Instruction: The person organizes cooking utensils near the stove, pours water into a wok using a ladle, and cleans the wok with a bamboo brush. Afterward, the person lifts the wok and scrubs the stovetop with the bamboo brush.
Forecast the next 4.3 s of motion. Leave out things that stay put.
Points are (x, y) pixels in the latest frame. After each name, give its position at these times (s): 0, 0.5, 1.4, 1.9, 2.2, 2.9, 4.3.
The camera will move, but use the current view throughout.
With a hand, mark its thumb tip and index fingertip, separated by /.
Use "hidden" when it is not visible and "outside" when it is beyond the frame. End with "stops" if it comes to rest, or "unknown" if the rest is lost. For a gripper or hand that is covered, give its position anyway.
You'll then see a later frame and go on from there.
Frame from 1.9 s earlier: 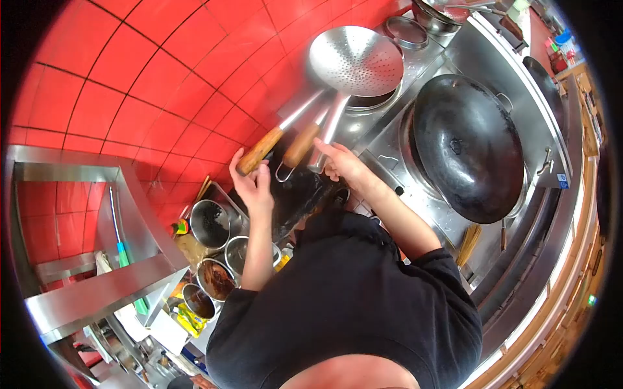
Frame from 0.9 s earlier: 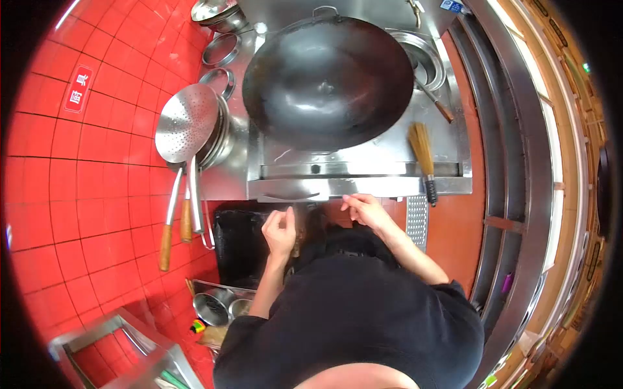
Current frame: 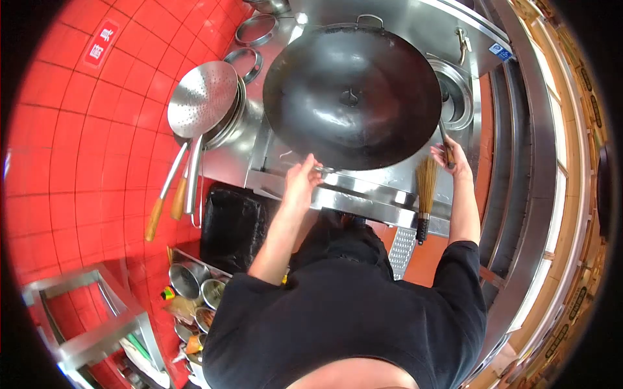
long steel ladle with wooden grip: (442, 124) (454, 127) (454, 138) (471, 142) (469, 143) (462, 139) (469, 132)
left hand: (310, 157)/(314, 163) (282, 146)/(283, 156) (313, 156)/(301, 165) (308, 157)/(297, 167) (309, 157)/(298, 167) (306, 153)/(296, 167) (307, 148)/(298, 166)
right hand: (444, 138)/(438, 145) (448, 159)/(451, 168) (464, 157)/(460, 167) (488, 167)/(483, 179) (485, 184)/(479, 196) (461, 166)/(462, 179) (475, 187)/(473, 195)

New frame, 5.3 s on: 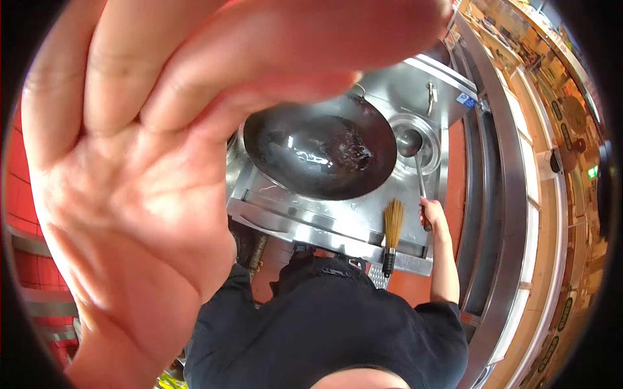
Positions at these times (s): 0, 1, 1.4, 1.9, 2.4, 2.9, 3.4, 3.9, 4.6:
large black wok: (320, 146) (320, 146) (320, 146) (320, 146) (320, 146) (321, 111) (350, 117) (409, 133) (416, 158)
long steel ladle with wooden grip: (419, 173) (410, 175) (410, 176) (412, 178) (425, 173) (431, 163) (419, 155) (434, 172) (424, 175)
left hand: (354, 268)/(355, 190) (352, 236)/(369, 173) (310, 209)/(342, 152) (264, 195)/(260, 198) (278, 193)/(273, 184) (287, 179)/(280, 180) (295, 173)/(285, 187) stops
right hand: (421, 196)/(420, 206) (414, 196)/(412, 206) (413, 192)/(412, 201) (414, 194)/(412, 203) (436, 190)/(431, 199) (457, 189)/(447, 196) (443, 203)/(439, 208) (440, 194)/(436, 199) (423, 210)/(432, 205)

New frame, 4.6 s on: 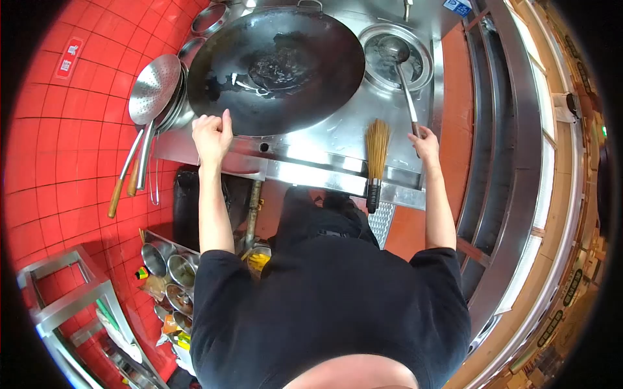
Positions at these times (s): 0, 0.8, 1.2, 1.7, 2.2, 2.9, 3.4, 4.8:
large black wok: (276, 72) (226, 66) (222, 68) (220, 70) (221, 66) (223, 66) (229, 45) outside
bamboo brush with black handle: (376, 163) (385, 161) (302, 68) (285, 60) (275, 92) (302, 55) (338, 59) (378, 180)
left hand: (228, 112)/(221, 131) (226, 124)/(215, 135) (224, 120)/(214, 134) (223, 122)/(215, 133) (223, 122)/(215, 133) (225, 121)/(216, 134) (214, 95)/(209, 111) outside
right hand: (411, 134)/(423, 128) (369, 183)/(372, 181) (291, 78)/(306, 65) (277, 70)/(284, 66) (274, 92)/(276, 82) (291, 66)/(297, 57) (335, 76)/(345, 59) (373, 201)/(385, 190)

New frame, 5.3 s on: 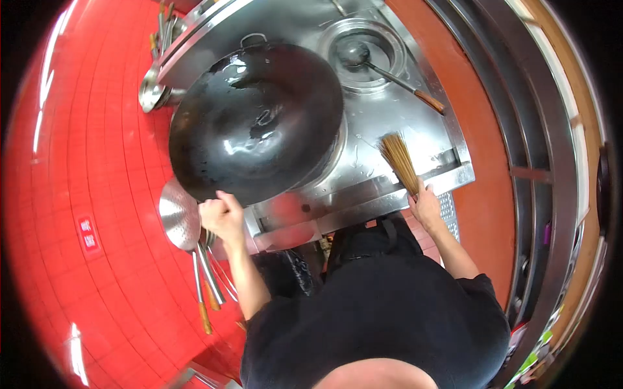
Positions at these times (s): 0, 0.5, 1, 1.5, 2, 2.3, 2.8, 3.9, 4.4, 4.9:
large black wok: (256, 123) (264, 148) (251, 161) (252, 162) (248, 167) (251, 164) (253, 162) (240, 186) stops
long steel ladle with wooden grip: (389, 77) (382, 76) (393, 80) (408, 78) (405, 42) (408, 42) (416, 79) (393, 90) (359, 118) (386, 91)
steel faucet with lever: (338, 7) (338, 7) (338, 7) (338, 7) (338, 7) outside stops
left hand: (215, 190)/(224, 209) (251, 218)/(260, 236) (255, 222)/(261, 240) (255, 221)/(261, 240) (254, 222)/(260, 240) (255, 222)/(261, 240) (256, 221)/(262, 240) (240, 226)/(243, 245) stops
right hand: (410, 198)/(422, 177) (413, 98)/(431, 84) (411, 119)/(419, 123) (431, 148)/(440, 152) (434, 112)/(444, 117) (438, 123)/(448, 131) (439, 128)/(449, 135) (423, 118)/(423, 137) (401, 182)/(408, 193) (408, 135)/(422, 136)

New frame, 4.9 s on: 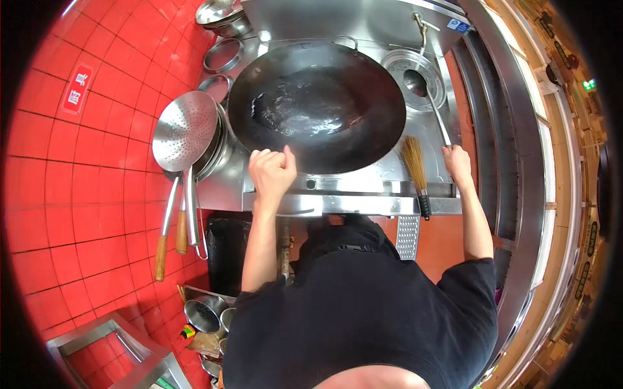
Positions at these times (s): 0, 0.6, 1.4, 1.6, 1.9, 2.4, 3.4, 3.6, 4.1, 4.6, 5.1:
large black wok: (316, 108) (313, 108) (319, 106) (323, 106) (329, 105) (336, 105) (287, 106) (278, 108) stops
bamboo brush with black handle: (417, 174) (417, 174) (417, 174) (417, 174) (417, 174) (417, 174) (361, 103) (322, 101) (335, 123) (330, 85) (326, 128)
left hand: (287, 148)/(281, 170) (287, 150)/(282, 171) (287, 150)/(282, 171) (288, 149)/(282, 172) (287, 149)/(282, 171) (292, 148)/(284, 170) (299, 151)/(290, 171) stops
right hand: (443, 146)/(451, 153) (456, 128)/(448, 137) (456, 166)/(451, 172) (455, 168)/(461, 162) (454, 158)/(457, 156) (446, 157)/(452, 147) (368, 116)/(373, 103) (333, 115)/(333, 100) (343, 124)/(336, 111) (339, 101)/(336, 93) (335, 125)/(330, 114)

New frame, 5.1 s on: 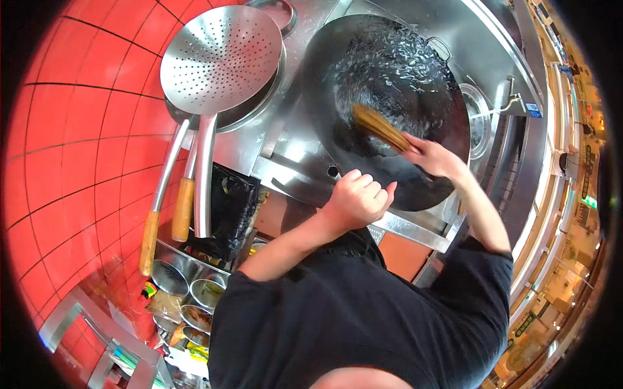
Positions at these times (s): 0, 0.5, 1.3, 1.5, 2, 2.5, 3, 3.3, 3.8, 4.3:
large black wok: (386, 112) (394, 111) (435, 133) (439, 138) (444, 143) (445, 143) (439, 142) (460, 146) (488, 134) (473, 69)
long steel ladle with wooden grip: (461, 204) (461, 204) (461, 204) (461, 204) (461, 204) (461, 204) (507, 202) (511, 211) (503, 209) (493, 205)
bamboo brush with black handle: (391, 135) (431, 117) (442, 141) (477, 176) (426, 209) (424, 204) stops
left hand: (390, 186)/(374, 203) (391, 186)/(375, 203) (394, 187)/(381, 208) (392, 183)/(379, 207) (393, 184)/(381, 208) (393, 185)/(382, 209) (389, 182)/(379, 207) (412, 164)/(402, 194) (529, 60)/(504, 44) outside
right hand: (411, 148)/(407, 129) (435, 138)/(432, 122) (449, 171)/(455, 153) (472, 214)/(484, 200) (419, 231)/(434, 221) (455, 224)/(459, 225) (460, 188)/(462, 191) (459, 193)/(457, 199) (449, 203)/(448, 206) (441, 209)/(441, 211)

